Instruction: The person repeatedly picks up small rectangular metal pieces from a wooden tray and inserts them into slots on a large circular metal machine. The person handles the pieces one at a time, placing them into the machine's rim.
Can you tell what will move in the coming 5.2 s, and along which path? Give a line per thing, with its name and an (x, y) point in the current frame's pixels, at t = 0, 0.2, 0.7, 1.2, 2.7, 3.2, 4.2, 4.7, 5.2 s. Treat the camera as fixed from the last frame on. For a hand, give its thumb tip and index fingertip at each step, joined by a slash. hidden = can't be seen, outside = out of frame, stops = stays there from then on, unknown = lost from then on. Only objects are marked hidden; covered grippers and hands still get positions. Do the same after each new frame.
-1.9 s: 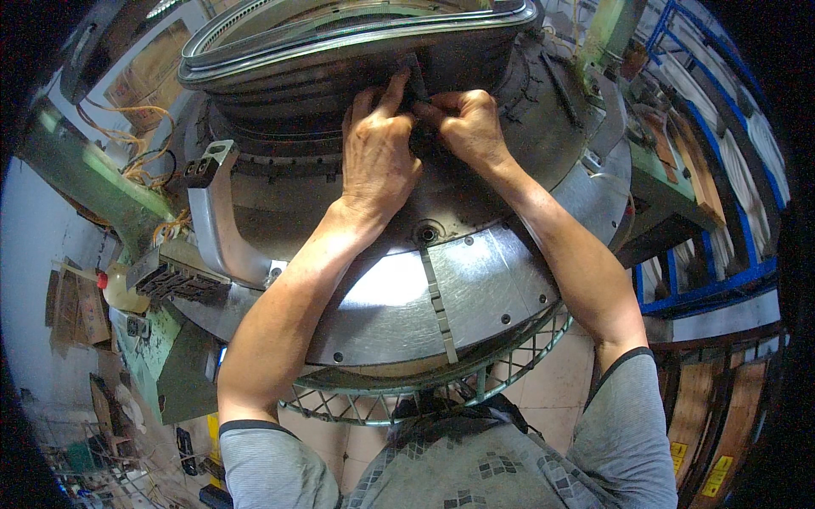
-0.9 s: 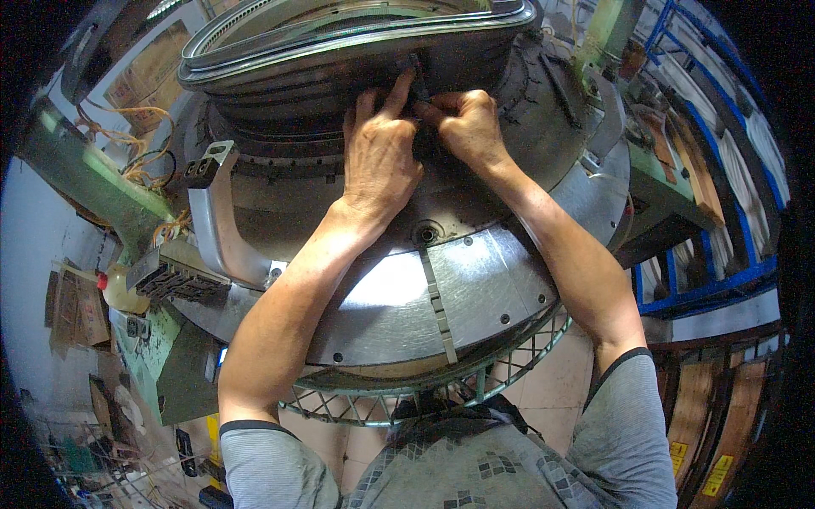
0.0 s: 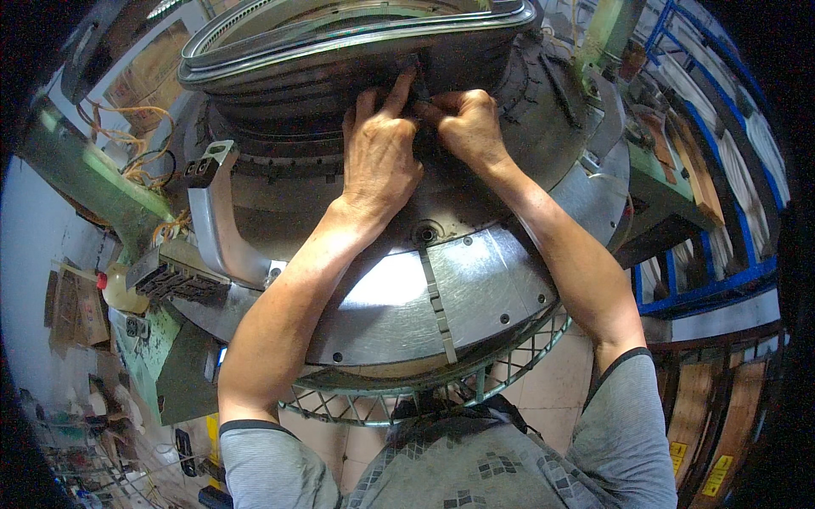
thin notched metal strip: (420, 89) (422, 89) (421, 88) (422, 88) (415, 95) (416, 120) hidden hidden hidden
left hand: (399, 152)/(413, 132) (402, 154)/(413, 132) (404, 154)/(413, 127) (399, 148)/(410, 134) (361, 126)/(409, 72) (351, 146)/(373, 134) (353, 106)/(353, 105) (361, 107)/(362, 102) (341, 119)/(355, 103)
right hand: (423, 108)/(425, 105) (425, 108)/(427, 104) (426, 108)/(427, 102) (423, 106)/(428, 102) (406, 112)/(417, 116) (432, 155)/(440, 162) (401, 98)/(415, 99) (422, 77)/(444, 74) (411, 69)/(401, 69)

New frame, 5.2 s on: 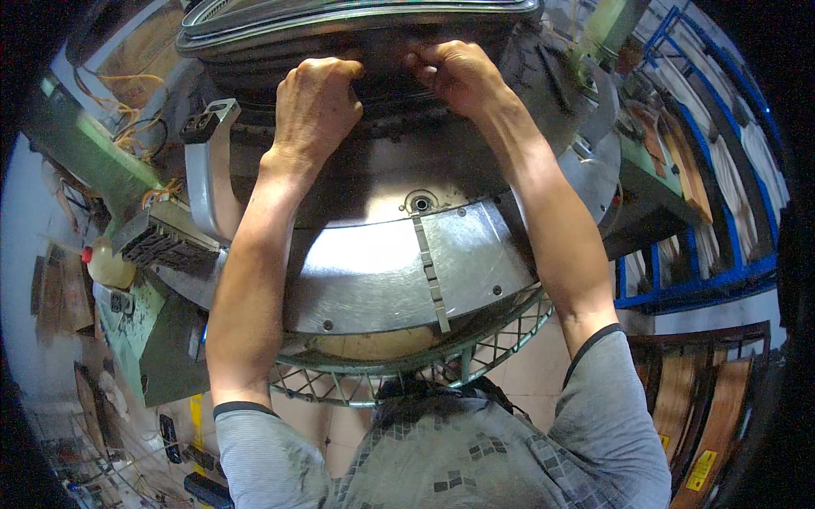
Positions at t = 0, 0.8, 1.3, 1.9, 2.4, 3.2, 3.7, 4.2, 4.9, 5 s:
thin notched metal strip: (430, 274) (430, 274) (430, 274) (454, 179) (425, 74) (424, 81) (432, 63) stops
left hand: (341, 89)/(355, 75) (351, 102)/(378, 89) (397, 190)/(400, 162) (443, 157)/(442, 138) (431, 78)/(424, 70) (410, 80)/(411, 76) (418, 86)/(437, 80) (390, 101)/(407, 90) (398, 96)/(407, 95) (398, 96)/(407, 95)
right hand: (412, 46)/(402, 45) (457, 56)/(448, 58) (430, 327)/(446, 294) (476, 234)/(471, 213) (421, 96)/(421, 87) (426, 94)/(424, 106) (448, 93)/(431, 80) (432, 84)/(431, 81) stops

